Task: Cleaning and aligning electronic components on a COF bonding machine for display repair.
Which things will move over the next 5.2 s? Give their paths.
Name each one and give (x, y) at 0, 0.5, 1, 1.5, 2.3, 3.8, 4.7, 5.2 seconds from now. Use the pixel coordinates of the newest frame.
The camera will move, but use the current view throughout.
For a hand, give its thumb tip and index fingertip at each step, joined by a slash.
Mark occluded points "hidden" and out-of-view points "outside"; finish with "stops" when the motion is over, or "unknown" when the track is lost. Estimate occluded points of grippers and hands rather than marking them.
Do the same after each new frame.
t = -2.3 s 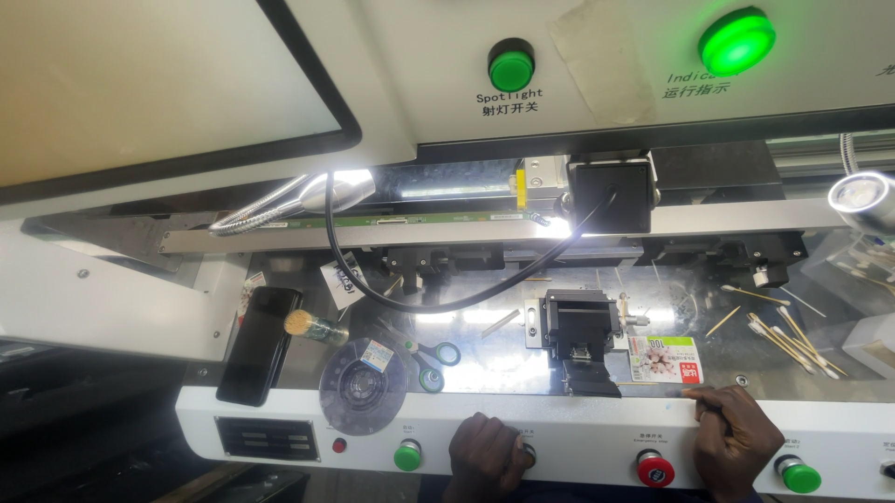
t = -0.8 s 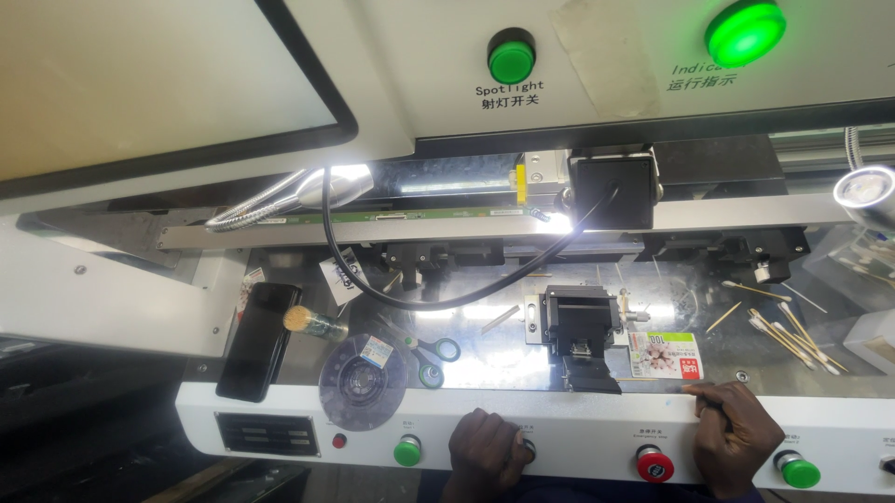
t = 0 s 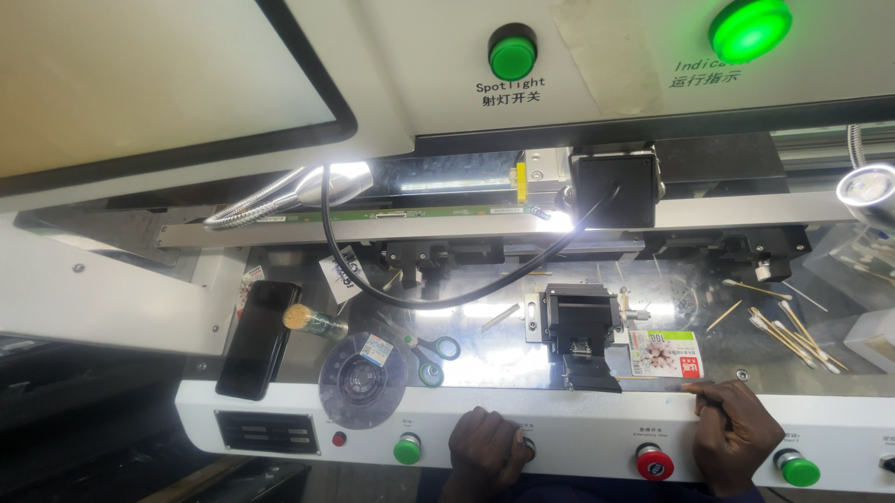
left hand: (515, 431)/(507, 444) (515, 430)/(507, 443) (510, 411)/(499, 425) (526, 258)/(532, 265) (500, 250)/(493, 273) (532, 283)/(529, 288) (413, 340)/(419, 320) (400, 415)/(360, 377)

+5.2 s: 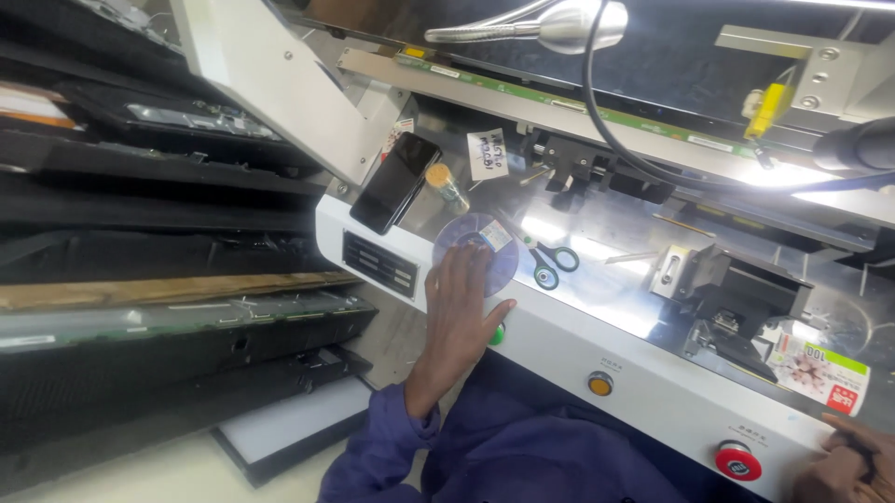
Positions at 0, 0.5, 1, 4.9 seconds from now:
purple translucent tape reel: (475, 253) (462, 236) (480, 241) (480, 241)
left hand: (510, 300)/(487, 251) (480, 274)/(462, 237) (605, 336)/(584, 354) (609, 346)/(582, 363)
right hand: (845, 445)/(832, 412) (845, 442)/(824, 414) (868, 454)/(841, 419) (874, 432)/(844, 412)

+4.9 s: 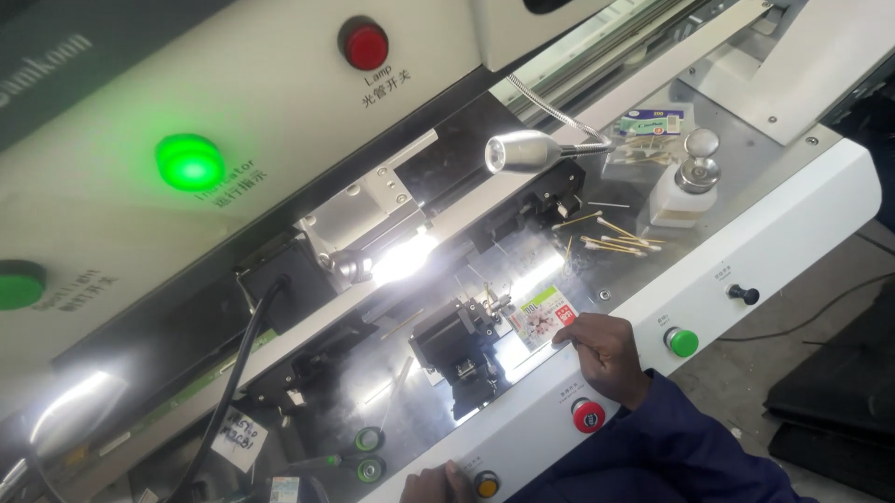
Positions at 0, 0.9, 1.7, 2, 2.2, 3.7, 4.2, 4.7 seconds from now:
left hand: (445, 463)/(451, 495) (444, 456)/(453, 477) stops
right hand: (580, 334)/(559, 342) (539, 333)/(527, 323) (535, 339)/(517, 332) (533, 341)/(515, 333) (534, 342)/(514, 332) (553, 322)/(537, 301) (534, 351)/(542, 351) (532, 355)/(540, 357)

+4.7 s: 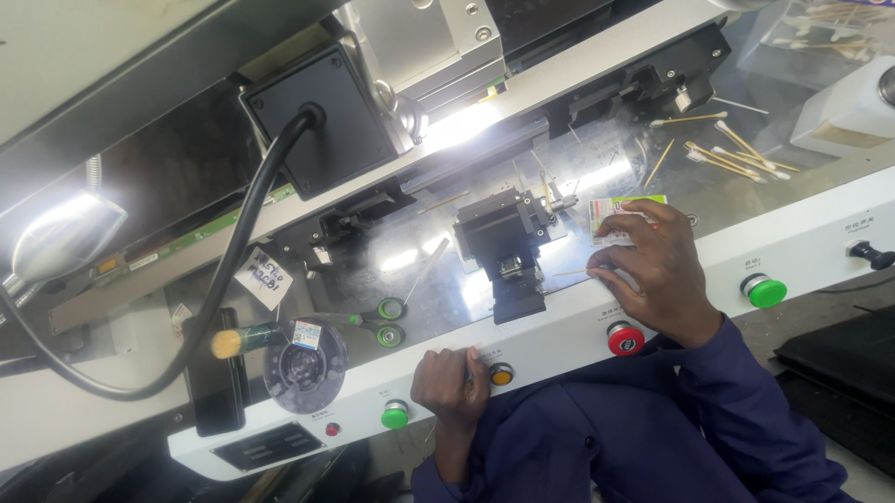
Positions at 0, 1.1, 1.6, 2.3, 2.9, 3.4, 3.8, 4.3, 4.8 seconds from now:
wooden cotton swab: hidden hidden hidden hidden (556, 198) (582, 226) (579, 225) (558, 213) (559, 210)
right hand: (589, 263)/(598, 267) (601, 262)/(578, 251) (599, 262)/(580, 253) (592, 262)/(579, 253) (550, 209)/(542, 207) (606, 235)/(604, 232) (583, 225)/(581, 220) (557, 204)/(566, 208) (560, 207)/(573, 212)

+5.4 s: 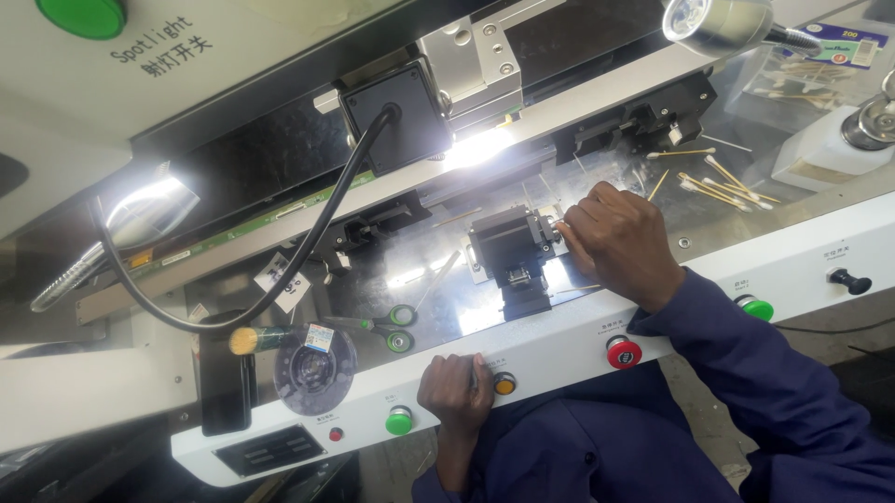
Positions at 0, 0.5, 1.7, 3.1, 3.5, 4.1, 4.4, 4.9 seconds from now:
wooden cotton swab: (561, 225) (630, 237) (683, 249) (657, 251) (644, 261) (573, 235) (564, 230) (561, 226)
right hand: (563, 217)/(583, 234) (622, 231)/(634, 238) (673, 249)/(679, 249) (670, 255)/(648, 241) (648, 261)/(642, 253) (574, 243)/(566, 230) (563, 238)/(565, 231) (559, 227)/(585, 250)

